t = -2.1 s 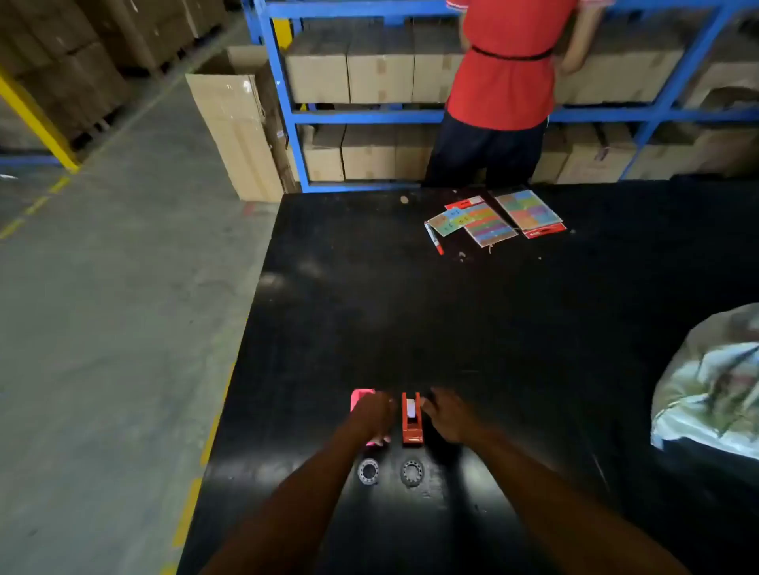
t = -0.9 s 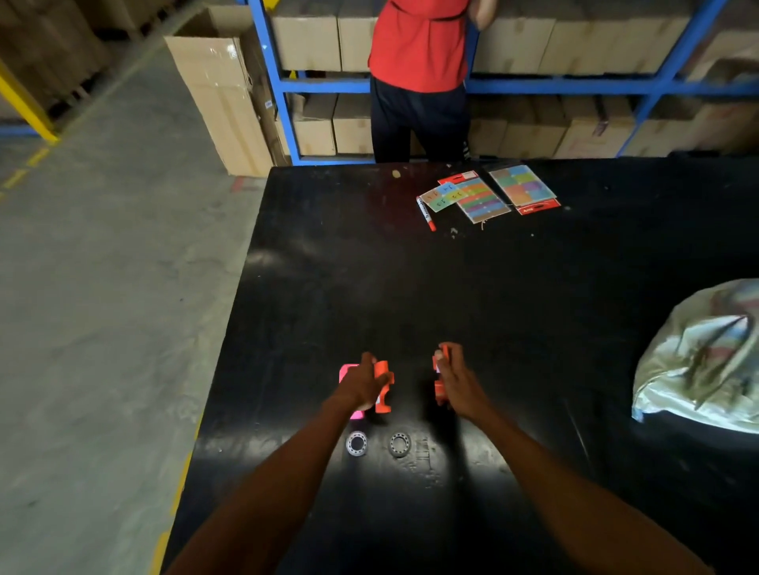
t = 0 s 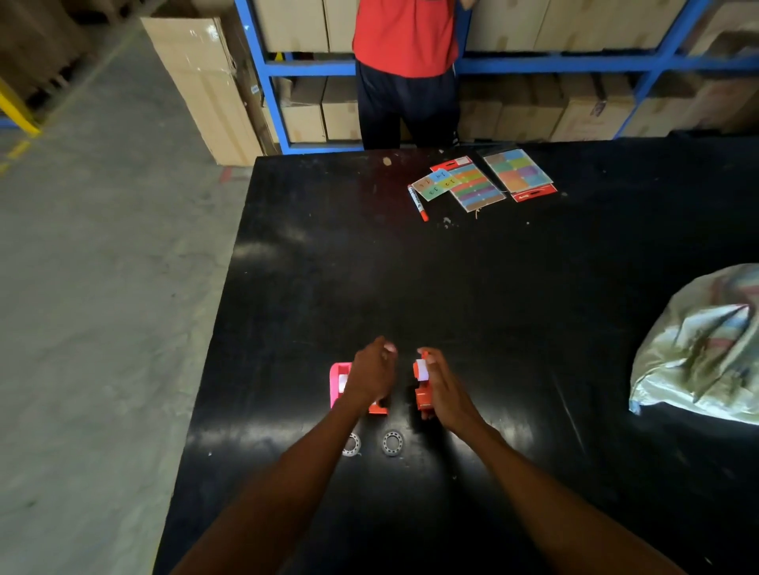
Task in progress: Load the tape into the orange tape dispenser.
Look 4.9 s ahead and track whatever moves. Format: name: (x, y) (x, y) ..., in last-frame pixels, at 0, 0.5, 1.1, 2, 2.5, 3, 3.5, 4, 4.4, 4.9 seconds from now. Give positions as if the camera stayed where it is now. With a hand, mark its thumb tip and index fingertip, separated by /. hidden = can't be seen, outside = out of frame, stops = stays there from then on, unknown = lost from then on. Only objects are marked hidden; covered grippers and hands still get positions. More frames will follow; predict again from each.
orange tape dispenser body: (423, 385) (448, 398) (471, 413) (434, 461) (425, 453) (426, 435) (434, 407) (438, 396) (429, 400) (406, 406)
orange dispenser side cover: (377, 405) (377, 405) (377, 405) (377, 405) (377, 405) (381, 403) (400, 396) (420, 388) (413, 400) (394, 408)
clear tape roll: (393, 442) (393, 442) (399, 445) (409, 451) (409, 428) (422, 412) (432, 390) (435, 382) (427, 382) (403, 384)
empty white tape core: (422, 370) (408, 382) (433, 449) hidden hidden hidden (430, 449) stops
left hand: (390, 351)/(394, 352) (410, 401)/(404, 385) (434, 458)/(435, 434) (420, 469)/(415, 439) (409, 454)/(400, 414) (383, 396)/(379, 396) (393, 393)/(388, 369) (419, 396)/(419, 365) (416, 404)/(412, 373) (402, 408)/(398, 376)
right hand: (430, 359)/(418, 350) (459, 370)/(448, 361) (478, 389)/(467, 377) (427, 434)/(420, 423) (426, 423)/(411, 417) (433, 403)/(420, 393) (442, 379)/(429, 374) (442, 373)/(429, 368) (434, 374)/(420, 369) (412, 374)/(396, 371)

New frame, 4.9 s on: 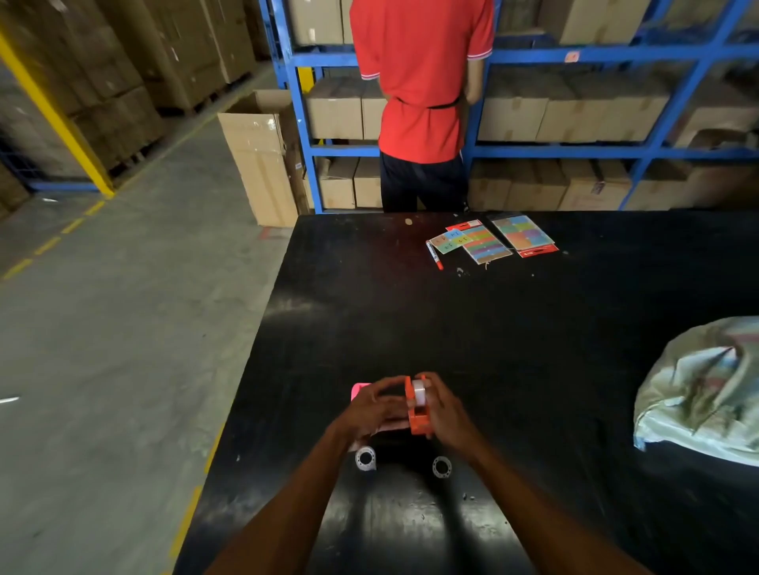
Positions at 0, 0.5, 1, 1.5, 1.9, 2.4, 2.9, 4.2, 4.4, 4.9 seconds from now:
orange tape dispenser body: (421, 408) (411, 398) (399, 389) (388, 387) (383, 386) (371, 374) (377, 377) (413, 401) stops
orange dispenser side cover: (410, 404) (401, 395) (389, 385) (379, 384) (374, 382) (364, 372) (368, 375) (406, 402) stops
clear tape roll: (419, 392) (411, 381) (398, 371) (388, 370) (381, 369) (371, 361) (375, 364) (411, 394) (415, 393) (417, 397)
left hand: (417, 407)/(414, 384) (401, 388)/(401, 370) (385, 365)/(410, 379) (374, 365)/(396, 374) (369, 366)/(388, 376) (358, 360)/(381, 370) (365, 364)/(384, 375) (404, 408)/(412, 401) (406, 403)/(411, 393) (409, 411)/(415, 404)
right hand: (426, 382)/(413, 381) (417, 369)/(401, 370) (408, 360)/(400, 350) (390, 366)/(385, 357) (391, 353)/(387, 355) (377, 400)/(375, 398) (382, 413)/(379, 411) (420, 397)/(415, 387) (422, 397)/(418, 392) (426, 400)/(421, 394)

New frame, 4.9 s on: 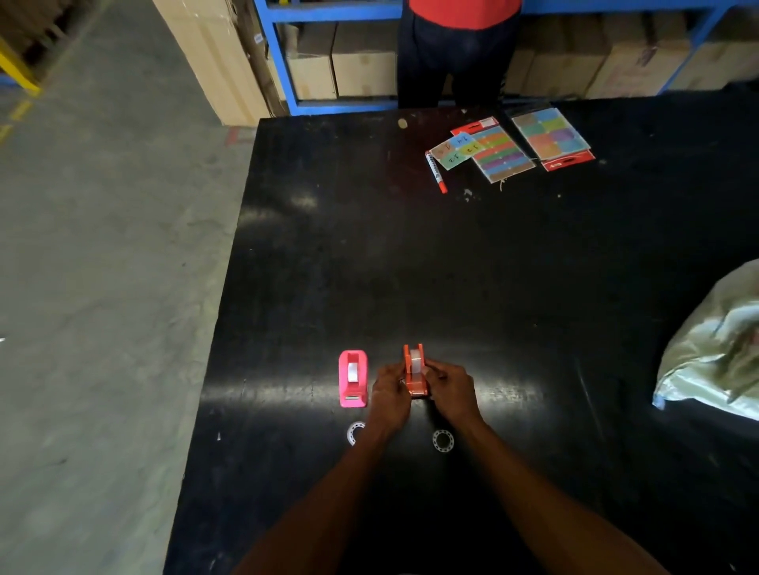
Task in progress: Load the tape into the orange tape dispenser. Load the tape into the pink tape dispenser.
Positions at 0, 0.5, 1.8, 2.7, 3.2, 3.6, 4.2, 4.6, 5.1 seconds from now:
clear tape roll: (357, 433) (357, 433) (357, 433) (357, 433) (357, 433) (357, 433) (357, 433) (356, 433) (351, 414)
empty white tape core: (352, 371) (352, 371) (351, 372) (352, 369) (346, 384) (384, 423) (381, 440) (378, 451) (375, 467)
small clear plastic spindle: hidden hidden hidden hidden (333, 389) (334, 397) (324, 404) (323, 406) (332, 420)
left hand: (406, 381)/(413, 371) (413, 387)/(420, 368) (339, 417)/(332, 351) (345, 414)/(336, 341) (339, 398)/(342, 386) (332, 406)/(333, 393) (323, 413)/(323, 402) (321, 416)/(320, 404) (334, 424)/(333, 415)
right hand: (425, 368)/(420, 360) (434, 371)/(424, 386) (350, 383)/(352, 362) (349, 380)/(353, 363) (352, 391)/(352, 387) (388, 426)/(388, 414) (353, 459)/(363, 412) (347, 447)/(350, 421) (343, 438)/(345, 412)

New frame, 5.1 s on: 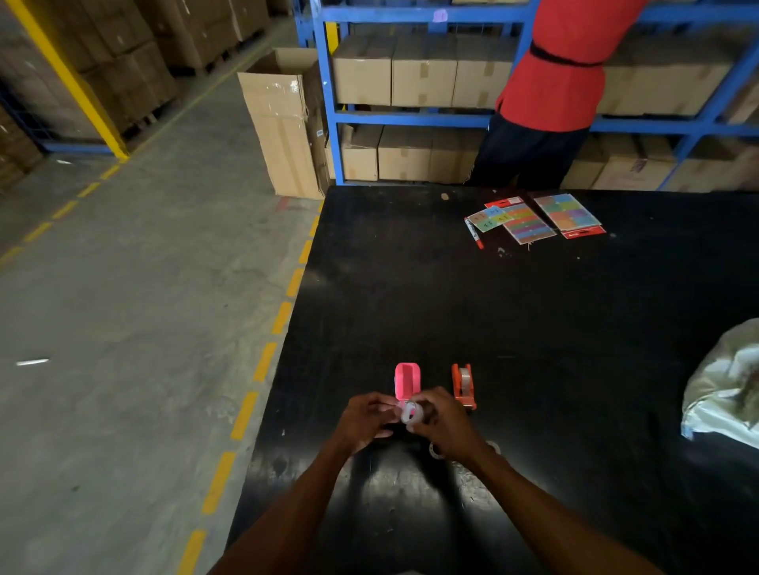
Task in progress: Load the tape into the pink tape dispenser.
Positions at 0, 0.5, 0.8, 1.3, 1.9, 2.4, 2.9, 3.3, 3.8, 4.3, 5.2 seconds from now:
clear tape roll: (412, 413) (409, 403) (412, 404) (411, 401) (409, 400) (409, 394) (415, 392) (415, 392) (415, 394) (415, 397) (413, 412)
small clear plastic spindle: (400, 409) (399, 403) (402, 403) (401, 403) (401, 401) (400, 397) (401, 394) (403, 394) (405, 396) (405, 398) (406, 412)
left hand: (402, 412)/(400, 406) (404, 407)/(402, 400) (408, 408)/(406, 399) (405, 406)/(404, 399) (403, 404)/(402, 398) (402, 401)/(404, 393) (400, 390)/(404, 388) (406, 393)/(410, 392) (409, 396)/(411, 394) (411, 397)/(411, 396) (407, 414)/(407, 411)
right hand: (407, 428)/(408, 407) (411, 400)/(404, 388) (420, 393)/(411, 391) (408, 412)/(408, 387) (414, 395)/(412, 399) (399, 407)/(412, 384) (425, 391)/(414, 386) (418, 388)/(413, 386) (414, 405)/(414, 387) (416, 408)/(412, 388) (411, 422)/(410, 406)

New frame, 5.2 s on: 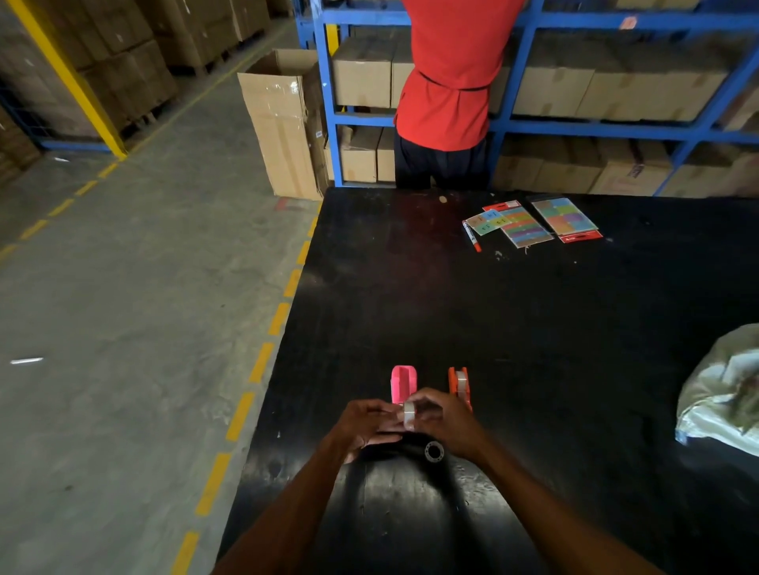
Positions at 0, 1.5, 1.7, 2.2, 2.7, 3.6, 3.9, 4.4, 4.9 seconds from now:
clear tape roll: (409, 415) (407, 386) stops
empty white tape core: (481, 458) (481, 458) (481, 458) (481, 458) (481, 458) (484, 455) (485, 454) (411, 432) (363, 389)
empty white tape core: (434, 451) (434, 451) (434, 451) (434, 451) (434, 451) (434, 451) (439, 460) (381, 420) hidden
left hand: (403, 417)/(403, 415) (392, 402)/(396, 373) (393, 401)/(396, 372) (397, 398)/(397, 368) (398, 400)/(396, 370) (404, 383)/(401, 359) (452, 467)/(456, 436) (381, 415)/(386, 406) (352, 382)/(360, 372)
right hand: (407, 426)/(406, 409) (405, 386)/(405, 370) (404, 382)/(405, 373) (408, 382)/(410, 388) (405, 411)/(406, 412) (446, 446)/(445, 439) (478, 465)/(480, 442) (405, 429)/(403, 423) (367, 383)/(364, 376)

